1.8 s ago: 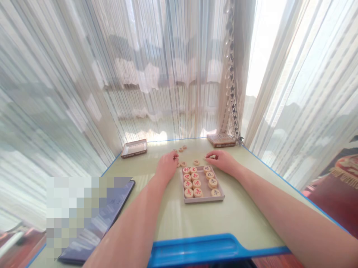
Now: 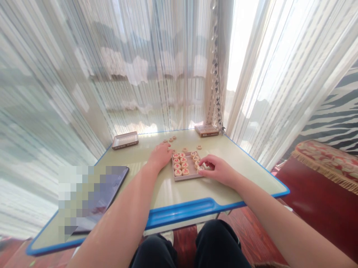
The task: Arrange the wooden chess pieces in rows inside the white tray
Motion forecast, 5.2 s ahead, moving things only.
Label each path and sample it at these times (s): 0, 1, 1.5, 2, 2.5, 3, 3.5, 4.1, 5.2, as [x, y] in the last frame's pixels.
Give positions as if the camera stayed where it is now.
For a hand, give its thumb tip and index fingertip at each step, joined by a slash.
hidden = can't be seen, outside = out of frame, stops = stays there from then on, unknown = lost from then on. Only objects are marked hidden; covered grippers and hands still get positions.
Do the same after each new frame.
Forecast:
round wooden chess piece: hidden hidden hidden [164, 146] [163, 147] [174, 145] [180, 143] [185, 143] [189, 155]
left hand: [171, 148]/[170, 145] [170, 148]/[169, 144] [167, 148]/[168, 148] [161, 149]/[165, 146] [164, 147]/[165, 144] [179, 146]/[180, 139] [184, 145]/[182, 137] [187, 147]/[184, 140] [178, 148]/[179, 147]
right hand: [200, 171]/[199, 166] [204, 170]/[199, 169] [205, 170]/[200, 167] [205, 169]/[200, 157] [205, 166]/[201, 157] [202, 153]/[199, 151] [189, 143]/[185, 139] [188, 148]/[184, 145] [191, 159]/[187, 157]

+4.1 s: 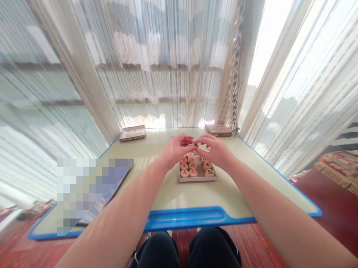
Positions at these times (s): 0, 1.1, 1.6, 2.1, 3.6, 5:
round wooden chess piece: [195, 144] [198, 156] stops
left hand: [197, 148]/[194, 139] [186, 148]/[188, 147] [187, 149]/[190, 148] [190, 152]/[192, 152] [174, 150]/[182, 146] [173, 148]/[178, 146]
right hand: [198, 149]/[194, 145] [199, 161]/[196, 158] [199, 160]/[196, 158] [198, 159]/[197, 158] [211, 147]/[206, 145] [211, 146]/[207, 143]

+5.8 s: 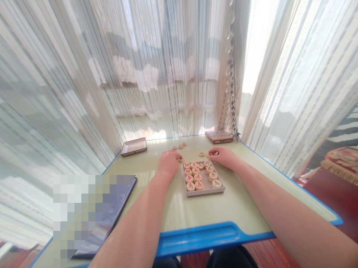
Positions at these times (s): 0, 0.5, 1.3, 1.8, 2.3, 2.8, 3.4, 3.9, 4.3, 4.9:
round wooden chess piece: [213, 153] [202, 155] [202, 162] [201, 165] stops
round wooden chess piece: [202, 154] [202, 154] [202, 154] [202, 154] [209, 156] [210, 155] stops
round wooden chess piece: [184, 144] [184, 144] [184, 144] [184, 144] [184, 144] [184, 144] [185, 150] [186, 154] stops
round wooden chess piece: [181, 147] [181, 147] [181, 147] [181, 147] [181, 147] [181, 147] [182, 151] [182, 155] stops
round wooden chess piece: [175, 147] [175, 147] [175, 147] [175, 147] [175, 147] [175, 147] [177, 151] [179, 155] [176, 157] [176, 157]
left hand: [173, 161]/[182, 158] [173, 160]/[182, 158] [175, 160]/[182, 158] [174, 160]/[181, 153] [173, 160]/[178, 149] [173, 157]/[176, 150] [188, 145]/[185, 142] [184, 146]/[184, 153] [178, 151]/[182, 148] [188, 156]/[189, 155]
right hand: [210, 157]/[209, 153] [203, 159]/[202, 155] [202, 167]/[200, 163] [207, 154]/[202, 154] [209, 154]/[207, 157] stops

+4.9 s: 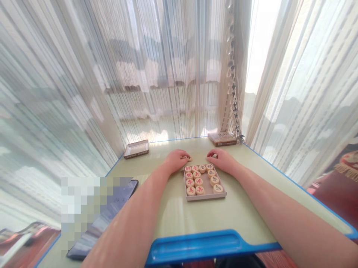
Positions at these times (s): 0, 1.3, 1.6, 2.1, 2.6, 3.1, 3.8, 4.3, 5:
round wooden chess piece: [189, 159] [189, 159] [188, 159] [188, 150] [199, 151] [203, 154] [205, 174] stops
left hand: [189, 159]/[190, 158] [180, 153]/[182, 152] [190, 160]/[188, 157] [191, 152]/[189, 148] [205, 156]/[204, 151] [204, 153]/[205, 152] [182, 143]/[183, 143] stops
right hand: [209, 158]/[208, 158] [210, 159]/[209, 158] [210, 158]/[209, 158] [209, 156]/[207, 153] [204, 156]/[202, 151] [204, 156]/[201, 152] [207, 179]/[205, 176] stops

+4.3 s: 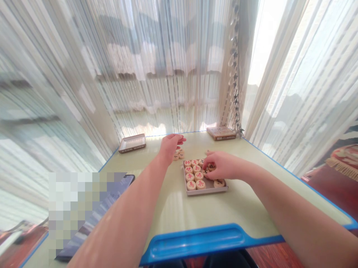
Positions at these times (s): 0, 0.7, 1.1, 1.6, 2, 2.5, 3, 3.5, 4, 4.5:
round wooden chess piece: [208, 153] [208, 153] [208, 153] [208, 153] [208, 153] [212, 154] [206, 162] [204, 168] stops
left hand: [183, 136]/[183, 138] [183, 137]/[184, 138] [182, 137]/[183, 138] [182, 137]/[182, 138] [184, 142]/[185, 143] [181, 150]/[185, 147] [181, 146]/[185, 146] [183, 146]/[186, 148] [184, 146]/[186, 148] [182, 151]/[185, 149]
right hand: [209, 176]/[204, 173] [209, 174]/[205, 173] [210, 173]/[204, 174] [209, 172]/[204, 172] [214, 152]/[207, 153] [213, 155]/[211, 156] [208, 164]/[204, 162] [208, 172]/[203, 170] stops

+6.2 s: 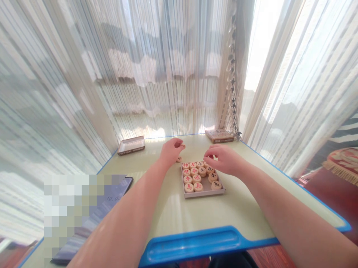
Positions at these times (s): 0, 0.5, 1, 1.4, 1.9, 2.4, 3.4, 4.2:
round wooden chess piece: [182, 147] [201, 149] [202, 149] [203, 170] [204, 180] [203, 180] [206, 184] [206, 185]
left hand: [185, 147]/[183, 143] [203, 150]/[200, 147] [203, 151]/[200, 148] [184, 142]/[186, 141] [181, 145]/[183, 146] [182, 145]/[184, 146] stops
right hand: [207, 158]/[205, 161] [205, 155]/[201, 147] [203, 154]/[202, 149] [206, 170]/[205, 166] [210, 184]/[209, 180] [208, 183]/[205, 180] [210, 181]/[206, 183] [209, 182]/[204, 185]

